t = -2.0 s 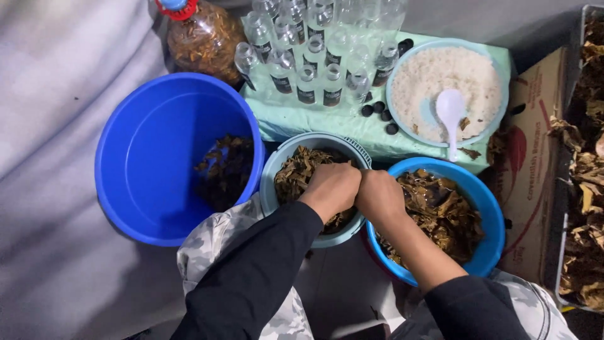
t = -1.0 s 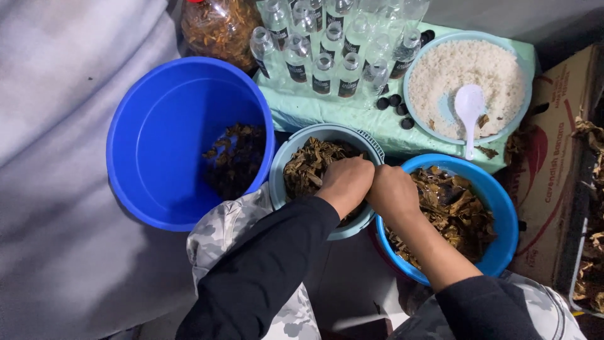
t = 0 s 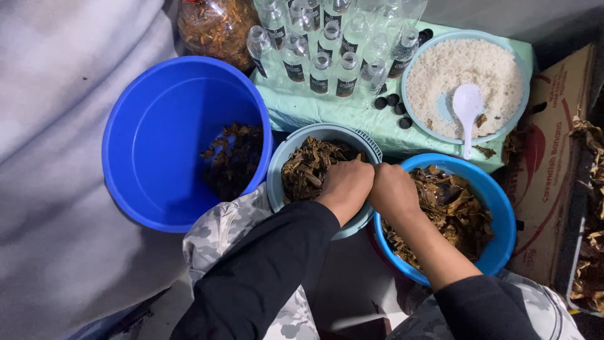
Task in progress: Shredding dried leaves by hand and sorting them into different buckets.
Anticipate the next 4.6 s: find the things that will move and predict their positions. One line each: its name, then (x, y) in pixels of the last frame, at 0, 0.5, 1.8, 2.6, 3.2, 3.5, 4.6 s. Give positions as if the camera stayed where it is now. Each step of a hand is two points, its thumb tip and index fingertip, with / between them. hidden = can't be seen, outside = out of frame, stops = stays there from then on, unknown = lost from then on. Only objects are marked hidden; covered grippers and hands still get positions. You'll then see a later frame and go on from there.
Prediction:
handful of dried brown leaves: (374, 171) (368, 167) (352, 165) (357, 168) (356, 170) (359, 172) (335, 167)
left hand: (362, 174)/(356, 182) (357, 158)/(353, 170) (343, 147)/(343, 160) (353, 143)/(349, 159) (346, 146)/(345, 163) (348, 150)/(344, 168) (311, 166)/(315, 163)
right hand: (373, 180)/(375, 187) (372, 181)/(374, 159) (359, 162)/(360, 166) (352, 167)/(352, 156) (352, 172)/(356, 155) (363, 166)/(365, 169) (331, 175)/(329, 163)

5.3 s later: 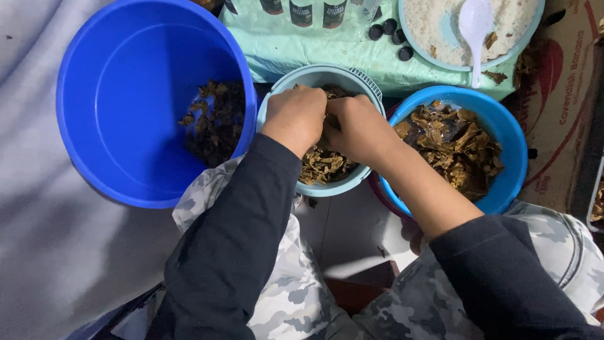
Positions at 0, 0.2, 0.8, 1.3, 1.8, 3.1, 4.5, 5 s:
left hand: (305, 117)/(308, 125) (308, 110)/(311, 124) (321, 103)/(321, 120) (427, 153)/(464, 121) outside outside (559, 123)/(566, 101) (552, 105)/(510, 94)
right hand: (324, 127)/(326, 129) (321, 139)/(327, 131) (334, 134)/(340, 127) (457, 174)/(453, 138) outside outside outside outside

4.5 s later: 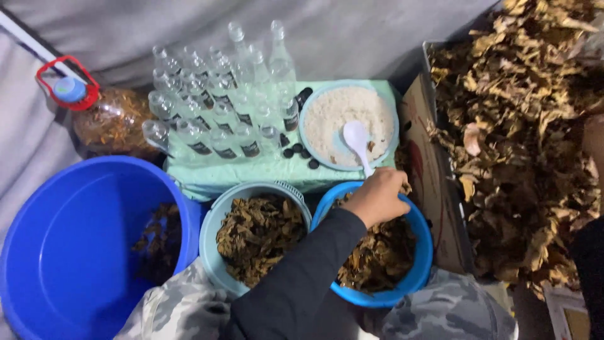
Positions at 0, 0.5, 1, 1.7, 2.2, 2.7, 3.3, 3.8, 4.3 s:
bunch of dried brown leaves: hidden (511, 108) (261, 244) (256, 240) (264, 239) (266, 223) (266, 227) stops
left hand: (402, 205)/(401, 189) (374, 205)/(352, 201) (259, 253)/(244, 261) (241, 245)/(255, 198) (251, 235)/(255, 213) (259, 236)/(255, 252) (251, 231)/(249, 234) (251, 225)/(251, 240) (252, 227)/(255, 233)
right hand: (570, 119)/(570, 101) (505, 116)/(496, 99) (259, 252)/(257, 248) (250, 254)/(243, 211) (267, 238)/(255, 237) (277, 232)/(277, 240) (278, 221)/(270, 212) (280, 238)/(283, 242) (275, 237)/(265, 217)

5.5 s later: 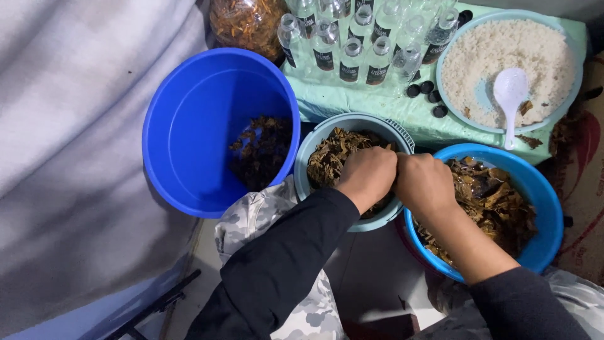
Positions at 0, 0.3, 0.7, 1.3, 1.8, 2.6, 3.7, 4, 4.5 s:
bunch of dried brown leaves: (395, 161) (405, 166) (397, 167) (403, 171) (398, 166) (386, 149) (396, 154) (398, 164) (392, 164)
left hand: (384, 163)/(379, 174) (391, 155)/(390, 150) (382, 157)/(384, 158) (393, 141)/(389, 151) (383, 154)/(382, 151) (366, 143)/(376, 129) (377, 140)/(384, 150) (385, 142)/(395, 129) (383, 139)/(375, 159)
right hand: (401, 174)/(400, 173) (403, 166)/(405, 173) (397, 157)/(406, 159) (402, 161)/(407, 179) (400, 166)/(401, 163) (394, 153)/(397, 141) (395, 154)/(403, 161) (393, 150)/(407, 165) (394, 156)/(401, 158)

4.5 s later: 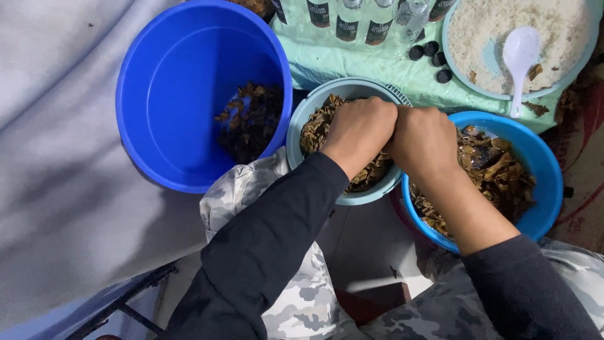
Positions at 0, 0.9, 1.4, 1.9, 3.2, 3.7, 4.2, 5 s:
bunch of dried brown leaves: (393, 134) (388, 124) (377, 113) (374, 116) (391, 125) hidden hidden hidden
left hand: (384, 106)/(375, 129) (369, 108)/(375, 116) (344, 111)/(355, 88) (338, 94)/(357, 78) (373, 117)/(382, 116) (477, 165)/(519, 138) outside outside
right hand: (395, 126)/(402, 129) (384, 131)/(393, 127) (365, 133)/(379, 103) (374, 132)/(372, 105) (383, 137)/(389, 134) (525, 176)/(515, 154) outside outside

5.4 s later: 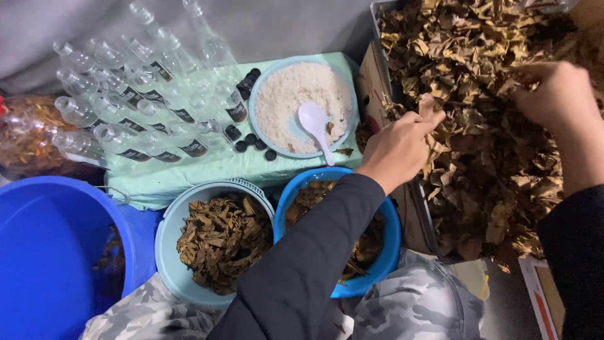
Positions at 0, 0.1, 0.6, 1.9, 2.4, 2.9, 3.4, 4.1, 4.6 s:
small bundle of dried brown leaves: (429, 137) (427, 143) (439, 129) (445, 134) (407, 132) (403, 122) (318, 191) (268, 229) (265, 230)
left hand: (417, 141)/(440, 115) (422, 147)/(437, 138) (420, 129)/(436, 124) (447, 144)/(428, 105) (398, 140)/(391, 133) (402, 135)/(392, 134) (300, 193)/(308, 163) (281, 238)/(264, 237) (268, 230)/(260, 229)
right hand: (523, 96)/(522, 71) (536, 84)/(526, 76) (447, 152)/(450, 158) (453, 129)/(450, 122) (454, 37)/(475, 23) unknown

